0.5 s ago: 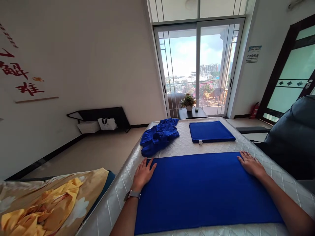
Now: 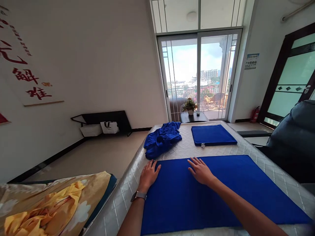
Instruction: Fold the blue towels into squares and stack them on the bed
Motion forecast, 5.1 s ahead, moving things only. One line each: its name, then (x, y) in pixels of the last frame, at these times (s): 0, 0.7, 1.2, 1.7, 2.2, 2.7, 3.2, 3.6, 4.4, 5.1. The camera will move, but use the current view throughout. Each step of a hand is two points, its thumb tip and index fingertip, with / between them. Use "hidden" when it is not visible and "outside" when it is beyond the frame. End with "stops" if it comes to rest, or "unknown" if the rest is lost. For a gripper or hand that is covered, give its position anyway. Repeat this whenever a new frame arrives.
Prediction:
left hand: (160, 165)/(157, 160) (160, 165)/(156, 160) (160, 166)/(156, 160) (160, 166)/(156, 160) (160, 166)/(156, 160) (160, 165)/(157, 160) (160, 170)/(158, 162) (154, 193)/(153, 180) unknown
right hand: (190, 167)/(189, 160) (241, 161)/(242, 155) (242, 161)/(242, 155) (191, 168)/(191, 159) (225, 164)/(225, 156) (242, 161)/(243, 154) unknown

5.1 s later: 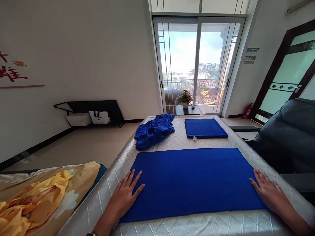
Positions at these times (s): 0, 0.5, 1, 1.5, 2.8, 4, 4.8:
right hand: (255, 187)/(253, 176) (189, 178)/(190, 164) (211, 168)/(214, 158) (234, 160)/(238, 153) (181, 160)/(183, 152) (230, 154)/(232, 147) (175, 163)/(178, 153)

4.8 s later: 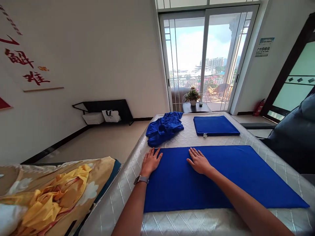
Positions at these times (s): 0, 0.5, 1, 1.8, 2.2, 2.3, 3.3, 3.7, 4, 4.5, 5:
left hand: (161, 154)/(159, 148) (160, 154)/(159, 148) (161, 154)/(159, 147) (161, 154)/(159, 148) (160, 155)/(159, 148) (160, 154)/(158, 148) (160, 154)/(158, 148) (161, 153)/(158, 147) (160, 154)/(158, 148) (192, 152)/(188, 151) (294, 201)/(286, 197)
right hand: (188, 159)/(189, 150) (246, 151)/(247, 145) (246, 151)/(248, 145) (206, 166)/(208, 155) (259, 165)/(263, 157) (262, 164)/(265, 157) (279, 185)/(274, 176) (258, 149)/(256, 151) (248, 145)/(252, 146) (244, 143)/(248, 145) (245, 144)/(247, 145)

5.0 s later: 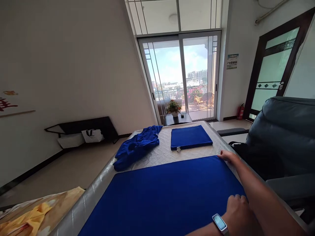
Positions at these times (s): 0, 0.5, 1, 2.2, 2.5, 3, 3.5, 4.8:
blue towel: (177, 200) (174, 201) (169, 203) (153, 205) (146, 209) (120, 219) (130, 211) (176, 193)

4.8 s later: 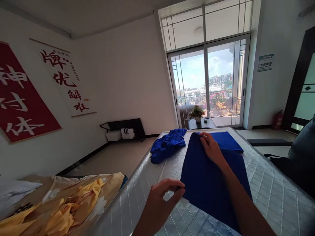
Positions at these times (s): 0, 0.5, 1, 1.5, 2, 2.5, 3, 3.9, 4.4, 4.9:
blue towel: (216, 181) (198, 190) (195, 188) (198, 196) (200, 166) (198, 182) (199, 187) (199, 193) stops
left hand: (185, 189)/(185, 189) (161, 212)/(163, 215) (159, 213)/(161, 209) (145, 181)/(149, 173) (160, 140)/(161, 140) (170, 199)/(170, 205) (163, 207)/(166, 207) (202, 207)/(207, 203) (200, 211)/(199, 190) (176, 205)/(170, 192)
right hand: (201, 139)/(199, 135) (211, 192)/(210, 196) (238, 226)/(230, 219) (262, 199)/(254, 182) (234, 139)/(233, 138) (240, 209)/(235, 209) (247, 225)/(238, 222) (222, 210)/(223, 195) (225, 212)/(226, 195) (222, 200)/(225, 186)

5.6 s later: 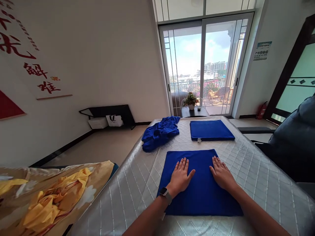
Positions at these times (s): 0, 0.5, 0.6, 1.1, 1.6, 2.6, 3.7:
left hand: (193, 171)/(188, 160) (167, 162)/(164, 155) (171, 165)/(169, 156) (173, 162)/(170, 155) (212, 160)/(209, 152) (176, 156)/(170, 150) (209, 159)/(206, 152)
right hand: (210, 167)/(212, 158) (209, 161)/(211, 154) (207, 158)/(209, 151) stops

